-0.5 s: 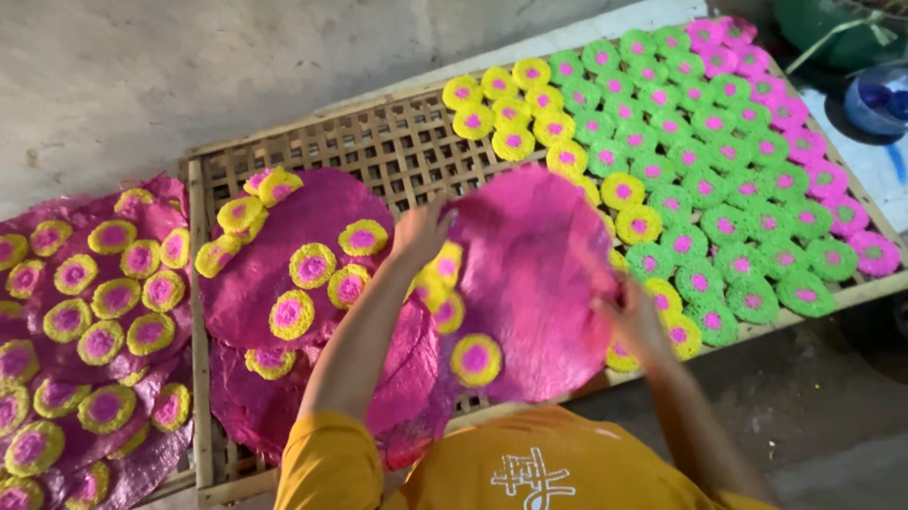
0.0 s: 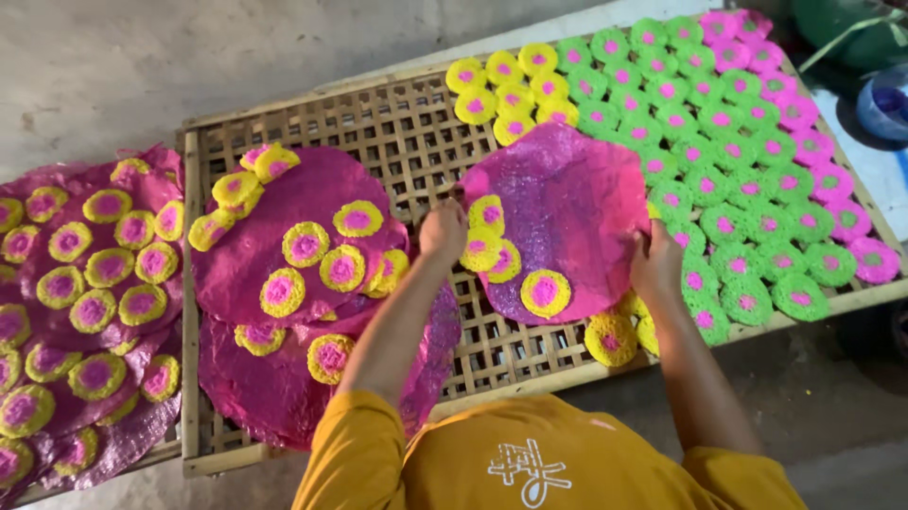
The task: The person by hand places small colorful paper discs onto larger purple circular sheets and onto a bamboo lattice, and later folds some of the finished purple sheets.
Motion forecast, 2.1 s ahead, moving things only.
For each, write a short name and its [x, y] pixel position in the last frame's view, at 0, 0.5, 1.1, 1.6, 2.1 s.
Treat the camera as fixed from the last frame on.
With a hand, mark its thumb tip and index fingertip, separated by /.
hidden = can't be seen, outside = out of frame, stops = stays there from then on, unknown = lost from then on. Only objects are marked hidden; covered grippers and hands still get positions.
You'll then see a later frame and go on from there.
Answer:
purple circular sheet: [556, 220] [521, 206] [370, 274] stops
yellow disc with pink center: [480, 249] [480, 249] [329, 322] [395, 307] [490, 152]
yellow disc with pink center: [488, 215] [488, 215] [488, 215] [267, 285] [295, 282]
left hand: [463, 218]/[456, 210] [412, 245]/[408, 228] [298, 339]/[269, 322] [340, 310]/[332, 293] [317, 302]/[296, 291]
right hand: [635, 234]/[642, 223] [597, 193]/[608, 172] [433, 272]/[432, 252] [379, 292]/[376, 277] [473, 138]/[483, 119]

